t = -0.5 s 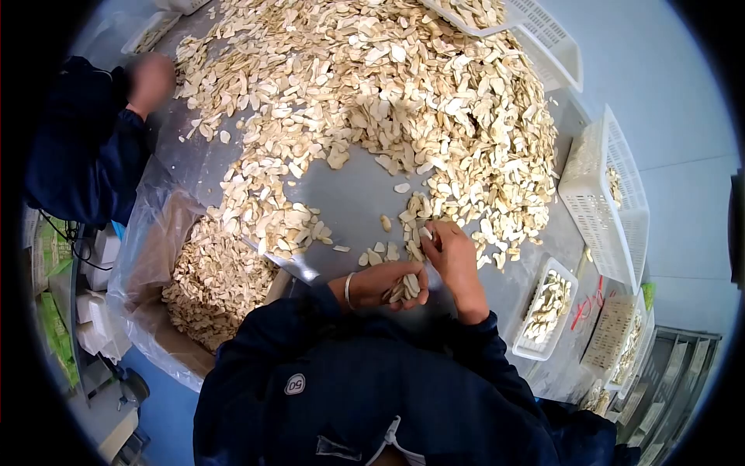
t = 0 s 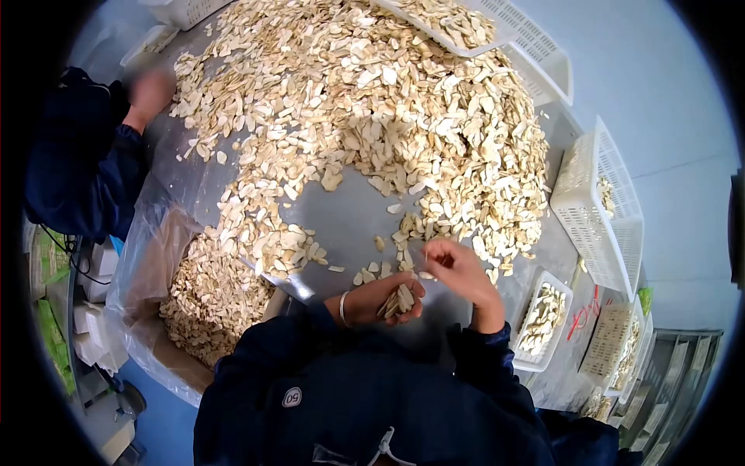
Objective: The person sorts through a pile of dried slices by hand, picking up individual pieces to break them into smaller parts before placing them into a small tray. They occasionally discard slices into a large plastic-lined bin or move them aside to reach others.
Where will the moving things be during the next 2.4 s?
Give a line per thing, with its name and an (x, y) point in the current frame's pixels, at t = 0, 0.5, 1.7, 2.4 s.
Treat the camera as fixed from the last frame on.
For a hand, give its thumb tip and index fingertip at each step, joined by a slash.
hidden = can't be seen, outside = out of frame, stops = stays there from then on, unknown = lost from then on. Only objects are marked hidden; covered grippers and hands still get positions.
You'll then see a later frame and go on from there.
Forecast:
pale dried slice: hidden (445, 239) (413, 234) hidden
right hand: (426, 263)/(427, 253) (439, 246)/(436, 236) (423, 236)/(420, 229) (437, 219)/(439, 212)

